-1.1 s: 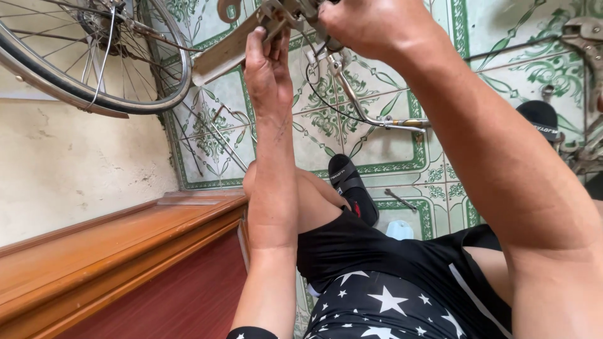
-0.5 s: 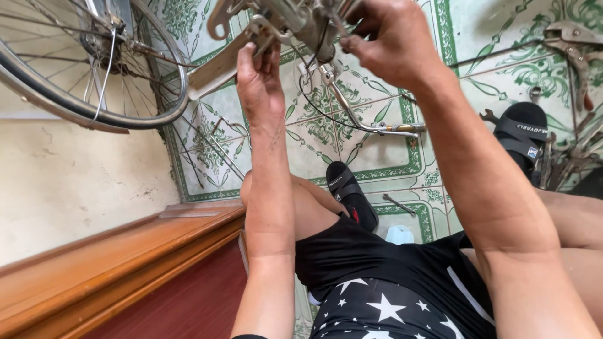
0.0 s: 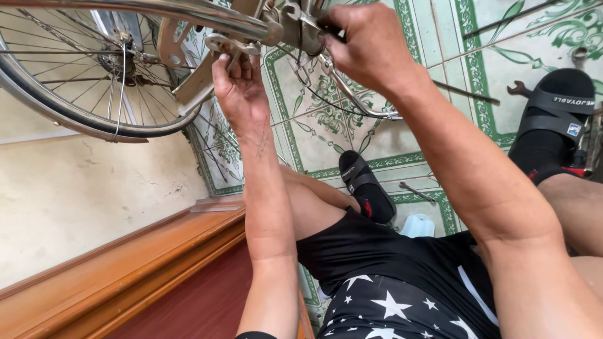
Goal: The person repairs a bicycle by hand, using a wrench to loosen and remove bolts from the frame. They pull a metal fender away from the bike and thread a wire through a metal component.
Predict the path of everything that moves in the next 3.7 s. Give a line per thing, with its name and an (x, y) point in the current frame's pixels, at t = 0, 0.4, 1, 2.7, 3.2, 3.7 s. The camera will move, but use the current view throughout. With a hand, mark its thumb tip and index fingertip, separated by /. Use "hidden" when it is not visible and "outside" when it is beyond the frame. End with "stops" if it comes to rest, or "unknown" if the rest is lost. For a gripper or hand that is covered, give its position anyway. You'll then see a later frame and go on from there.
left hand: (222, 61)/(229, 69) (221, 61)/(230, 72) (222, 63)/(231, 65) (218, 61)/(230, 52) (222, 65)/(232, 50) (225, 61)/(233, 56)
right hand: (323, 38)/(324, 25) (307, 38)/(304, 25) (302, 36)/(307, 29) unknown

